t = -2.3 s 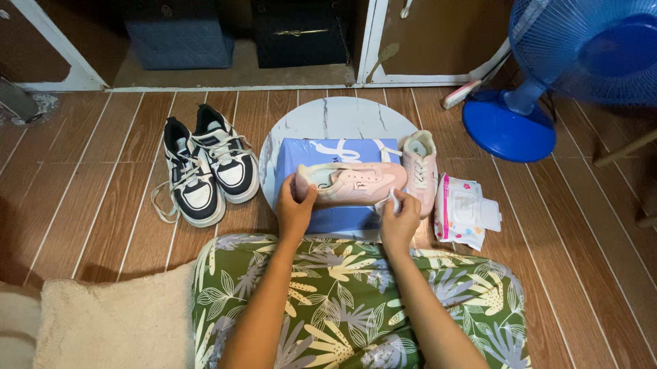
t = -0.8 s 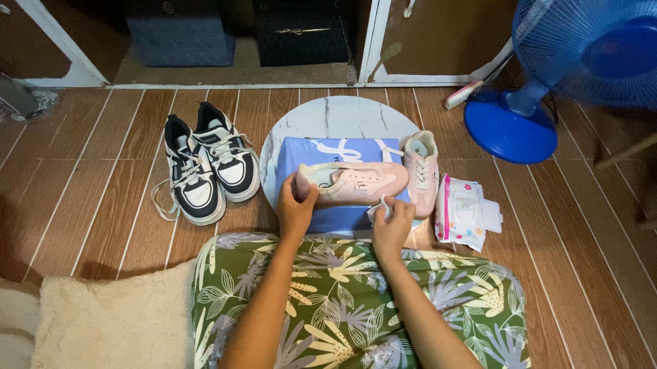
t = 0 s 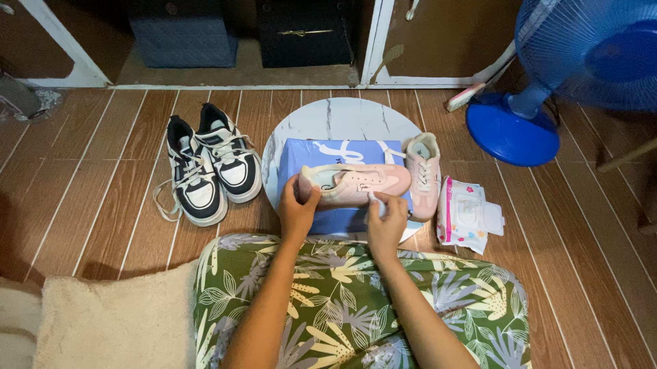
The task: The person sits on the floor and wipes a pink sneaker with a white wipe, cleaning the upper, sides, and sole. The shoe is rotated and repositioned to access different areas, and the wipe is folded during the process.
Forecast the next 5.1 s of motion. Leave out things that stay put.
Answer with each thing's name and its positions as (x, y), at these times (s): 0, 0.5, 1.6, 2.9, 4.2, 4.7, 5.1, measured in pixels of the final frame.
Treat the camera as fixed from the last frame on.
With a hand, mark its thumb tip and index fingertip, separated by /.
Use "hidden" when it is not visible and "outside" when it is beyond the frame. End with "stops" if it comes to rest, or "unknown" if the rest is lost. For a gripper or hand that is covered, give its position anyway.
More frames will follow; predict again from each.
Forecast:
white wipe: (376, 203) (345, 213) (404, 187) (412, 174) (396, 172) (407, 168) (410, 170)
right hand: (374, 201)/(377, 195) (345, 210)/(346, 202) (401, 185)/(402, 177) (414, 176)/(415, 169) (398, 172)/(395, 166) (405, 168)/(406, 160) (407, 170)/(410, 165)

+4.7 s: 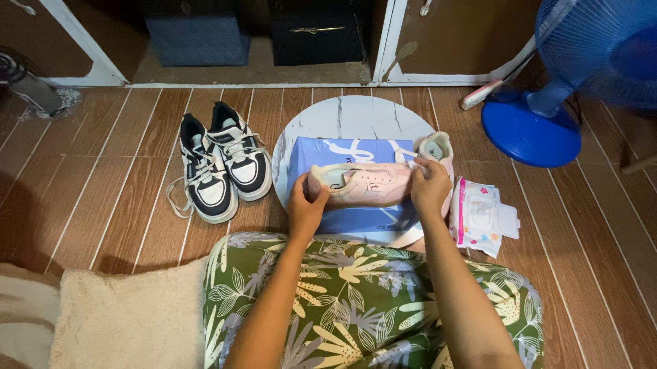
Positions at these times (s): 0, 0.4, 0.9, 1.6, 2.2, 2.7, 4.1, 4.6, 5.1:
pink sneaker without laces: (362, 183) (365, 183) (365, 184) (360, 185) (357, 187) (361, 171) (359, 161) stops
white wipe: (419, 167) (421, 169) (423, 172) (416, 198) (414, 207) (402, 210) (369, 203) (361, 198) (378, 202)
left hand: (326, 188)/(308, 174) (328, 187)/(311, 175) (335, 204)/(311, 179) (324, 193)/(306, 180) (318, 191)/(305, 179) (343, 188)/(324, 179) (348, 202)/(331, 186) stops
right hand: (417, 167)/(418, 159) (418, 169)/(422, 163) (418, 171)/(423, 168) (416, 190)/(421, 192) (409, 197)/(418, 195) (408, 196)/(414, 197) (366, 208)/(373, 200) (362, 200)/(362, 191) (375, 200)/(380, 197)

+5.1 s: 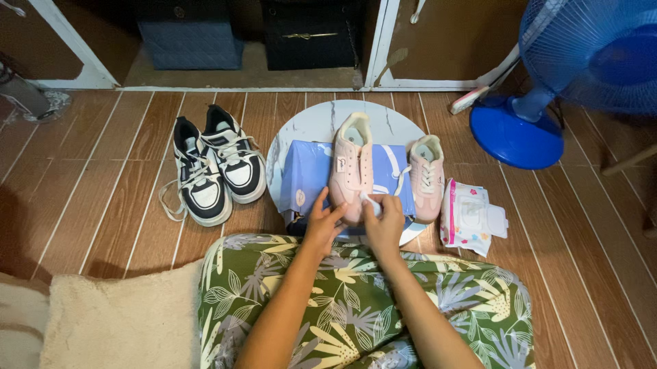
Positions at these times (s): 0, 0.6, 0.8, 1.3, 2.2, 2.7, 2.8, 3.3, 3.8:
white wipe: (371, 204) (354, 202) (358, 197) (365, 196) (357, 189) (368, 210) (365, 214) (351, 220) (376, 208)
right hand: (367, 202)/(373, 200) (355, 203)/(358, 197) (355, 197)/(357, 188) (362, 197)/(369, 194) (354, 190)/(358, 183) (363, 207)/(373, 210) (361, 211)/(370, 211) (351, 226)/(357, 217) (373, 206)/(378, 204)

